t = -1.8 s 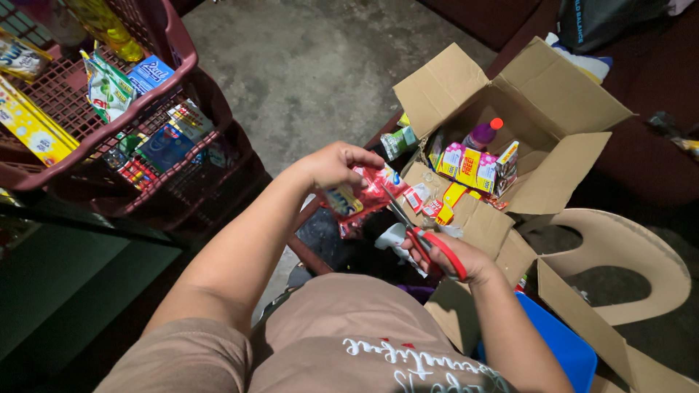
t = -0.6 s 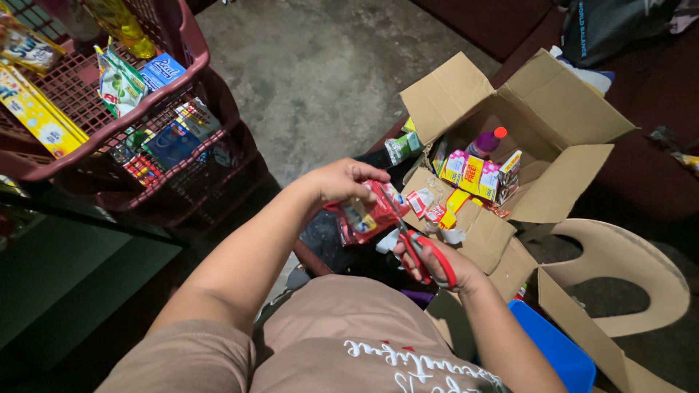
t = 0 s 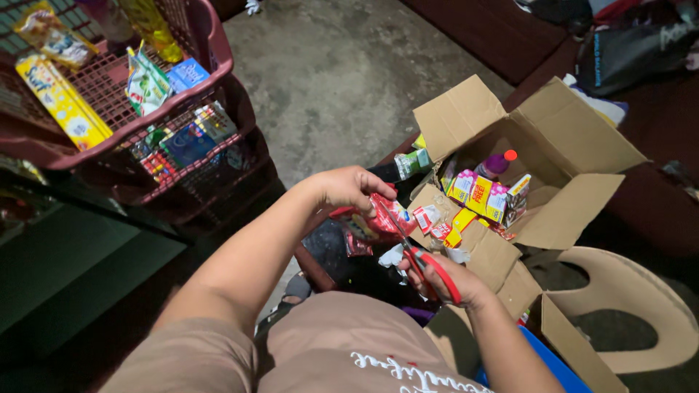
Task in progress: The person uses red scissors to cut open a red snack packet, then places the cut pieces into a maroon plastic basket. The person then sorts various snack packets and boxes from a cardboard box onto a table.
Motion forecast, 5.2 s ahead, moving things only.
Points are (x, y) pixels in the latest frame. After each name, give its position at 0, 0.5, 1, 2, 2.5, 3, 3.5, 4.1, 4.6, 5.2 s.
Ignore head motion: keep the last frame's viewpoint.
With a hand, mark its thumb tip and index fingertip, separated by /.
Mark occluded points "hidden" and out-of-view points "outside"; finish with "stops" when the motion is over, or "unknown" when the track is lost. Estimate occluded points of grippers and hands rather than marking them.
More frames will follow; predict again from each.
red-handled scissors: (419, 260) (420, 260) (394, 259) (446, 257) (375, 246) (411, 246) (426, 229) (409, 259) (406, 253) (398, 243)
strip of red Surf sachets: (384, 218) (381, 233) (363, 228) (392, 260) (356, 231) (351, 232) (365, 217) (342, 195) (342, 205) (335, 204)
single red Surf sachet: hidden hidden hidden (349, 241) (328, 262) stops
left hand: (371, 216)/(395, 199) (372, 226)/(394, 207) (354, 223)/(379, 203) (345, 237)/(345, 234) (369, 210)/(375, 232) (355, 225)/(381, 200) (356, 218)/(388, 185) (333, 198)/(363, 159) (335, 207)/(371, 173) (327, 205)/(360, 168)
right hand: (431, 266)/(402, 267) (431, 265)/(402, 270) (393, 275)/(385, 273) (421, 251)/(437, 251) (356, 252)/(370, 243) (392, 249)/(394, 250) (404, 237)/(403, 230) (413, 288)/(395, 268) (407, 276)/(395, 261) (398, 259)/(386, 260)

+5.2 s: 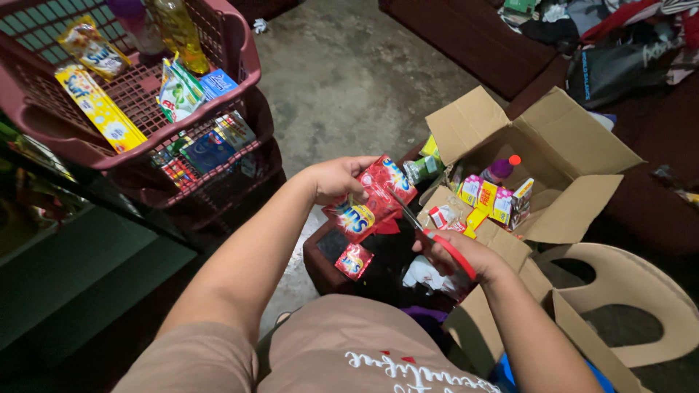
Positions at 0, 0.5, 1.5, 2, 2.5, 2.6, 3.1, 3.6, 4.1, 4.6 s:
red-handled scissors: (430, 235) (424, 235) (426, 233) (427, 233) (440, 234) (458, 226) (427, 196) (477, 200) (471, 217) (426, 214)
strip of red Surf sachets: (371, 199) (376, 204) (382, 203) (389, 207) (382, 200) (391, 190) (397, 200) (418, 224) (427, 231) (377, 227)
single red Surf sachet: hidden hidden hidden hidden hidden hidden hidden (374, 237) (351, 260) (351, 260)
left hand: (366, 199)/(394, 165) (376, 200)/(398, 179) (374, 200)/(395, 171) (378, 208)/(399, 177) (373, 200)/(391, 170) (372, 195)/(389, 165) (384, 198)/(398, 174) (372, 228)/(374, 227) (364, 223)/(358, 223) (379, 213)/(394, 196)
right hand: (434, 248)/(418, 252) (426, 247)/(411, 250) (434, 241)/(415, 251) (432, 238)/(412, 250) (442, 252)/(432, 250) (439, 249)/(442, 241) (406, 208)/(416, 193) (447, 209)/(459, 204) (441, 227)/(456, 218) (406, 240)/(407, 222)

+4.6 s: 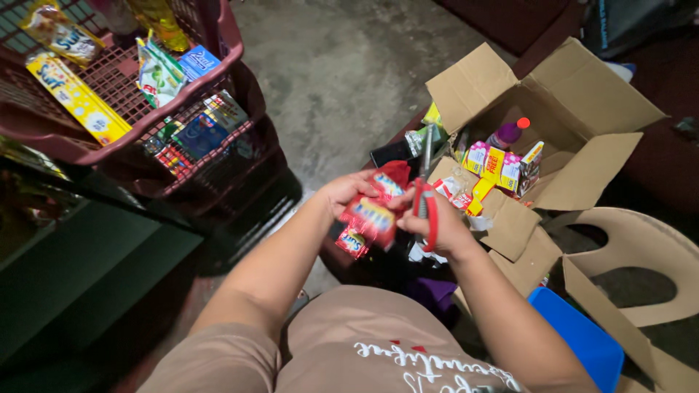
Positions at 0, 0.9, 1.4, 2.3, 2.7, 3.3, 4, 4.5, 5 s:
red-handled scissors: (424, 194) (428, 221) (428, 209) (425, 206) (420, 202) (422, 203) (414, 206) (438, 189) (454, 185)
strip of red Surf sachets: (374, 210) (348, 171) (353, 174) (360, 178) (369, 185) (377, 183) (377, 191) (381, 187) (406, 198)
left hand: (375, 194)/(390, 175) (339, 171)/(358, 134) (344, 174)/(367, 139) (349, 179)/(373, 142) (358, 186)/(383, 151) (357, 187)/(382, 155) (357, 194)/(383, 160) (362, 196)/(385, 162) (368, 212)/(374, 198)
right hand: (404, 222)/(404, 203) (437, 245)/(414, 228) (432, 231)/(414, 223) (435, 225)/(417, 222) (427, 213)/(408, 219) (430, 214)/(413, 225) (415, 222)/(408, 226) (423, 178)/(417, 186) (423, 194)/(432, 184)

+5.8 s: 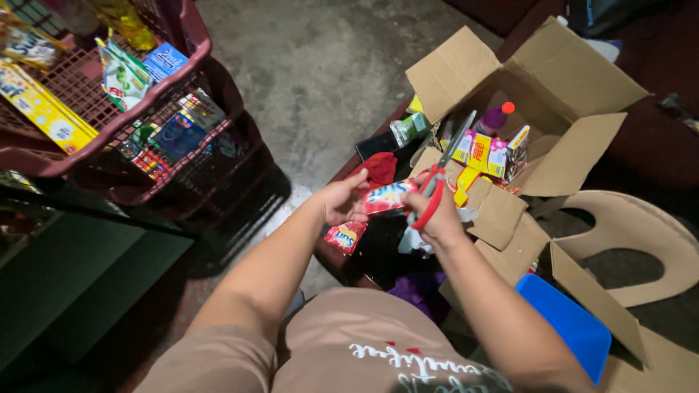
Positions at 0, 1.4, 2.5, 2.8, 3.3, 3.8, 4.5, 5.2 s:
red-handled scissors: (436, 175) (403, 169) (386, 192) (385, 190) (386, 190) (382, 191) (378, 192) (373, 192)
strip of red Surf sachets: (390, 196) (335, 166) (317, 164) (317, 164) (318, 166) (320, 170) (325, 180) (331, 182)
left hand: (370, 175)/(382, 192) (330, 168)/(341, 142) (308, 164)/(322, 136) (308, 165)/(324, 137) (309, 166)/(324, 138) (314, 170)/(331, 140) (318, 171)/(333, 147) (321, 175)/(337, 154)
right hand: (404, 196)/(416, 183) (379, 183)/(384, 171) (395, 211)/(379, 207) (394, 208)/(379, 206) (389, 199)/(384, 210) (383, 199)/(377, 209) (379, 202)/(374, 212) (372, 201)/(371, 212)

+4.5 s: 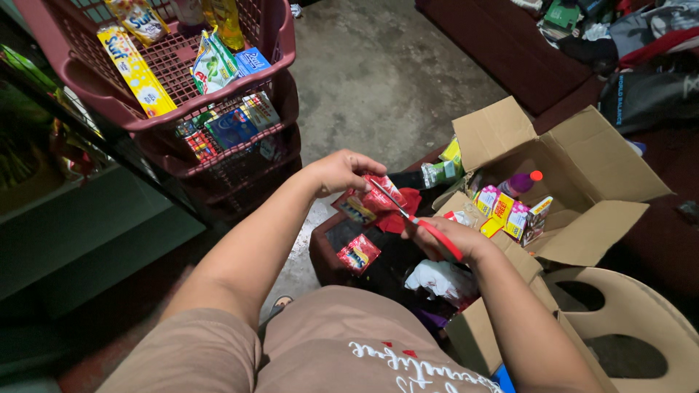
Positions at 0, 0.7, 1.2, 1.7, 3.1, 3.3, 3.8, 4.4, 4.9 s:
red-handled scissors: (416, 222) (411, 220) (408, 219) (434, 223) (457, 222) (439, 216) (423, 225) (434, 199) (422, 229)
strip of red Surf sachets: (369, 199) (374, 202) (379, 205) (379, 174) (415, 235) (396, 231) (371, 197) (376, 201) (348, 180)
single red Surf sachet: hidden hidden hidden (364, 196) (362, 258) stops
left hand: (366, 189)/(384, 172) (368, 194)/(386, 179) (367, 199)/(388, 181) (359, 187)/(373, 165) (383, 222)/(384, 233) (389, 214)/(396, 205) (361, 199)/(375, 177) (371, 203)/(384, 183) (345, 177)/(356, 154)
right hand: (417, 231)/(407, 239) (410, 227)/(403, 239) (405, 229)/(403, 239) (427, 227)/(421, 234) (430, 235)/(439, 225) (414, 234)/(422, 221) (408, 230)/(408, 229) (405, 212)/(415, 202) (418, 243)/(410, 235)

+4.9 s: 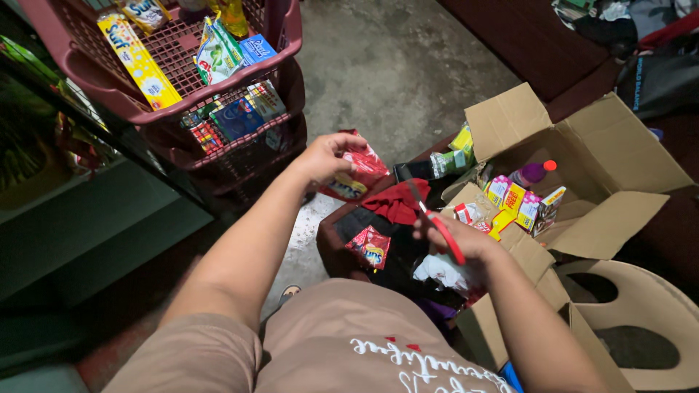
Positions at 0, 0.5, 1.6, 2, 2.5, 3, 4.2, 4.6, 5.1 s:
red-handled scissors: (431, 221) (421, 218) (424, 219) (420, 217) (421, 222) (415, 220) (428, 217) (408, 248) (394, 266)
strip of red Surf sachets: (356, 170) (360, 178) (362, 180) (369, 189) (370, 195) (373, 200) (368, 212) (381, 232) (366, 231)
left hand: (353, 168)/(365, 145) (354, 180)/(371, 156) (358, 180)/(376, 156) (367, 189)/(385, 165) (366, 189)/(384, 169) (370, 194)/(390, 174) (367, 207)/(377, 195) (367, 225)/(374, 217) (356, 229)/(363, 222)
right hand: (427, 235)/(418, 226) (427, 232)/(413, 231) (424, 227)/(419, 236) (421, 228)/(413, 233) (422, 230)/(414, 238) (415, 227)/(407, 237) (412, 221)/(413, 232) (397, 253)/(402, 266) (386, 269)/(403, 273)

